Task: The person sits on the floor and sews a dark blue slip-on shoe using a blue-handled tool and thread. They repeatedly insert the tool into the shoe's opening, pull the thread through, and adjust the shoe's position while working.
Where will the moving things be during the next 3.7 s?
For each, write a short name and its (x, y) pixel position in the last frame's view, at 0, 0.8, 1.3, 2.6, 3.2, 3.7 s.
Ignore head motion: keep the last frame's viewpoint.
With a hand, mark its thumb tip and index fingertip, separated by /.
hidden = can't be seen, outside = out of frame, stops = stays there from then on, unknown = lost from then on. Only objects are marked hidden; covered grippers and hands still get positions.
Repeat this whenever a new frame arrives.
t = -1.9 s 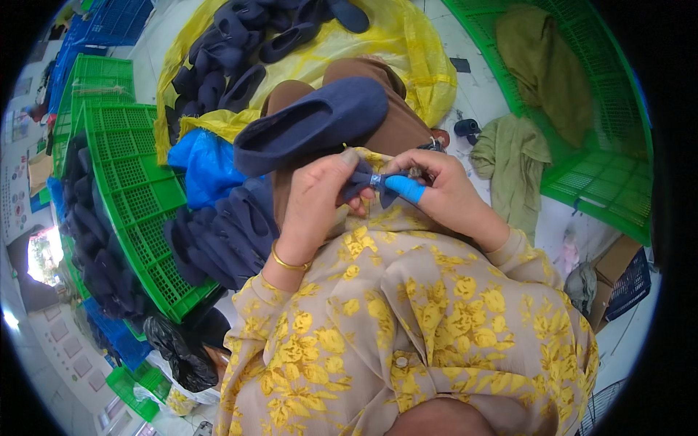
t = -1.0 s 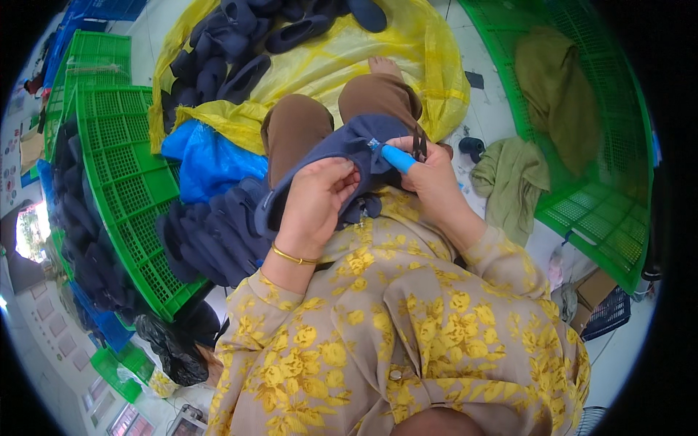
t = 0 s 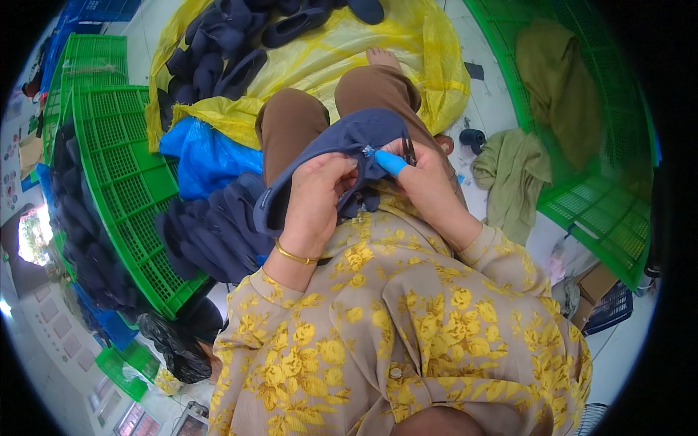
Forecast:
dark blue slip-on shoe: (325, 149) (335, 144) (338, 144) stops
dark blue bow with silver center: (369, 152) (368, 152) (368, 156) (365, 166) stops
black thread snips: (409, 150) (406, 155) (401, 159) (424, 164) (422, 163) (418, 160)
left hand: (349, 161)/(354, 165) (350, 159)/(351, 161) (369, 149)/(367, 157) (359, 158)/(357, 162) (358, 161)/(355, 164) (362, 160)/(365, 165)
right hand: (380, 157)/(381, 162) (380, 158)/(381, 163) (379, 162)/(380, 160) (392, 182)/(384, 167) (397, 188)/(382, 167) (392, 181)/(381, 164)

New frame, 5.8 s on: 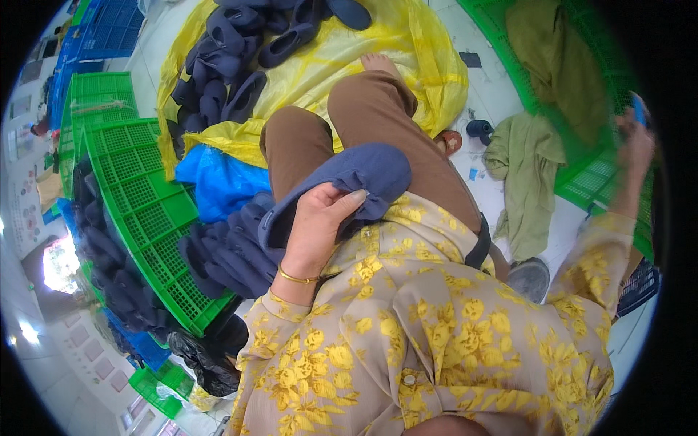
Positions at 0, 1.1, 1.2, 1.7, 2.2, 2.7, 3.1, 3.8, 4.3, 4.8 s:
dark blue slip-on shoe: (333, 180) (334, 177) (333, 178) (329, 180) (330, 178) (330, 177) (330, 175) (320, 181) (308, 192) (309, 185)
dark blue bow with silver center: (361, 192) (359, 189) (358, 188) (372, 184) (372, 178) (375, 187) (379, 187) (371, 168) hidden hidden
black thread snips: hidden (415, 165) (415, 165) (424, 168) (413, 160) (416, 145) (414, 144) (417, 145) (392, 147) (388, 145)
left hand: (362, 195)/(369, 186) (362, 192)/(367, 183) (362, 194)/(364, 183) (370, 195)/(360, 198) (364, 196)/(360, 193) (361, 190)/(363, 192) (362, 189)/(367, 191) (364, 184)/(369, 192) (363, 177)/(370, 177) (366, 177)/(373, 175)
right hand: (629, 113)/(628, 110) (396, 208)/(379, 190) (397, 207)/(380, 190) (404, 208)/(392, 191) (393, 195)/(393, 193) (408, 179)/(380, 174) (395, 181)/(382, 177) (382, 181)/(385, 164) (376, 178)/(361, 146) (376, 188)/(358, 177)

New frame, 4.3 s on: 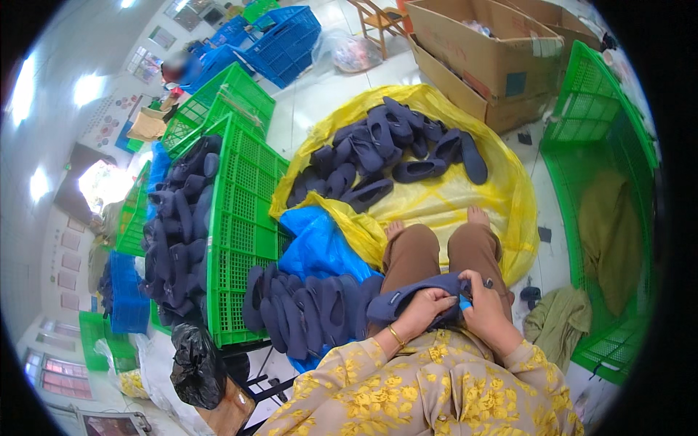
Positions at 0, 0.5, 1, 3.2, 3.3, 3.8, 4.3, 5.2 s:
dark blue slip-on shoe: (412, 293) (418, 288) (422, 287) (429, 275) stops
black thread snips: (484, 284) (484, 281) (480, 281) hidden hidden (461, 295) (458, 297) (454, 298)
left hand: (453, 300)/(457, 302) (455, 300)/(460, 301) (456, 299)/(459, 303) (424, 314)/(430, 301) (424, 315)/(428, 298) (415, 325)/(416, 315) stops
right hand: (464, 302)/(466, 276) (463, 308)/(458, 295) (469, 311)/(460, 305) unknown

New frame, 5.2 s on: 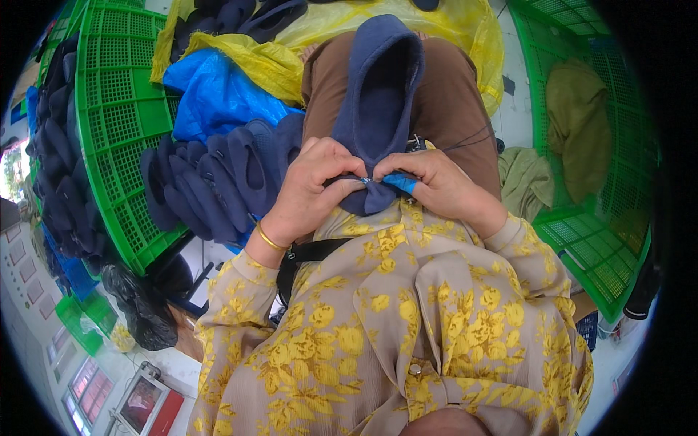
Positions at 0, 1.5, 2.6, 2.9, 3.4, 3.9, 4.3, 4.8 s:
black thread snips: (416, 145) (408, 147) (425, 178) (423, 177) (411, 168) (421, 137) (414, 139) (404, 134)
sewing needle with dark thread: (371, 180) (368, 176) (386, 171) (382, 170) (376, 165) (371, 165) (362, 162) (357, 165)
right hand: (404, 183)/(376, 174) (388, 180)/(373, 165) (402, 183)/(399, 180) (397, 183)/(396, 179) (393, 174)/(386, 166) (391, 173)/(379, 159) (394, 171)/(381, 159) (379, 169)/(363, 148)

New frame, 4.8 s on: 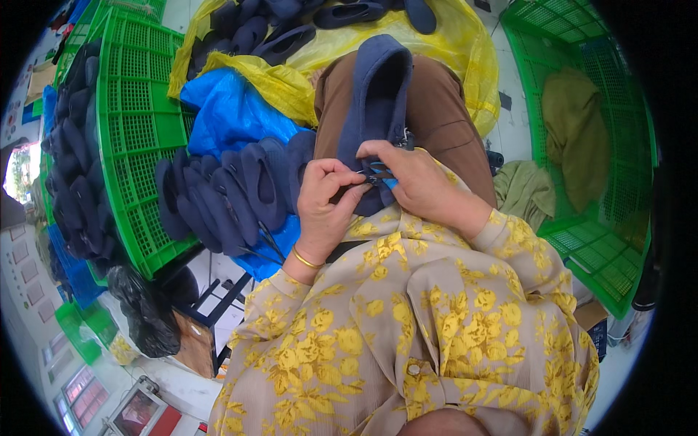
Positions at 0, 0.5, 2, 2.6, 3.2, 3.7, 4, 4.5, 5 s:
dark blue bow with silver center: (370, 183) (371, 185) (385, 177) (383, 178) (383, 176) (384, 175) (384, 174) (378, 184) (386, 184)
black thread snips: (405, 141) (420, 133) (431, 155) (428, 166) (427, 165) (420, 158) (417, 156) (423, 147) (425, 146)
left hand: (362, 188)/(358, 179) (360, 183)/(361, 170) (373, 182)/(371, 172) (371, 188)/(367, 179) (373, 190)/(369, 180) (373, 193)/(374, 179) (371, 189)/(373, 174) (370, 187)/(371, 175) (377, 188)/(375, 180)
right hand: (383, 174)/(368, 153) (382, 166)/(375, 158) (413, 191)/(396, 180) (410, 197)/(395, 182) (409, 195)/(396, 179) (399, 189)/(389, 164) (398, 191)/(379, 170) (392, 181)/(383, 170) (397, 154)/(398, 146)

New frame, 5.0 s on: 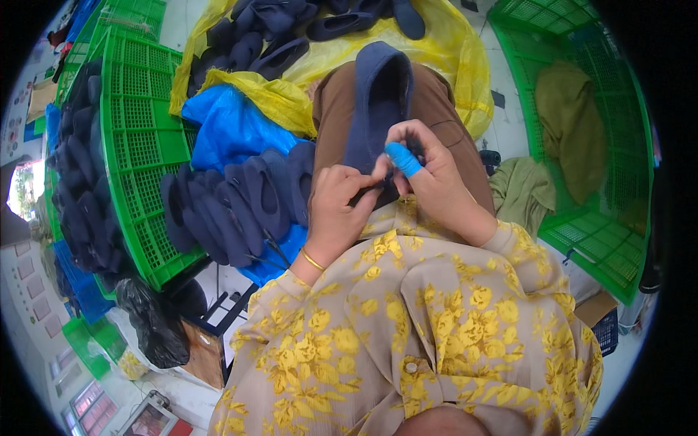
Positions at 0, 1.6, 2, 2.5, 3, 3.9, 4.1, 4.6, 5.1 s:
dark blue slip-on shoe: (377, 122) (385, 144) (398, 167) (395, 173) (390, 148) (388, 175) (385, 169) (379, 173) (375, 164)
dark blue bow with silver center: (382, 187) (415, 141) (424, 151) (410, 149) (416, 154) (422, 154) (420, 155) (412, 160) (414, 148)
black thread snips: (414, 147) (480, 122) (461, 169) (446, 149) (443, 149) (471, 170) (460, 165) (454, 157) (456, 144)
left hand: (373, 192)/(371, 184) (401, 163)/(388, 161) (400, 155)/(388, 149) (399, 143)/(401, 126) (408, 159)/(406, 155) (413, 125)/(406, 133) (389, 105)/(390, 110) (435, 126)/(433, 118) (370, 44)/(370, 48)
right hand: (388, 156)/(389, 149) (454, 132)/(450, 119) (435, 167)/(437, 152) (423, 152)/(422, 145) (425, 149)/(425, 149) (442, 186)/(442, 174) (428, 167)/(438, 148) (415, 173)/(420, 152) (418, 158)/(422, 146)

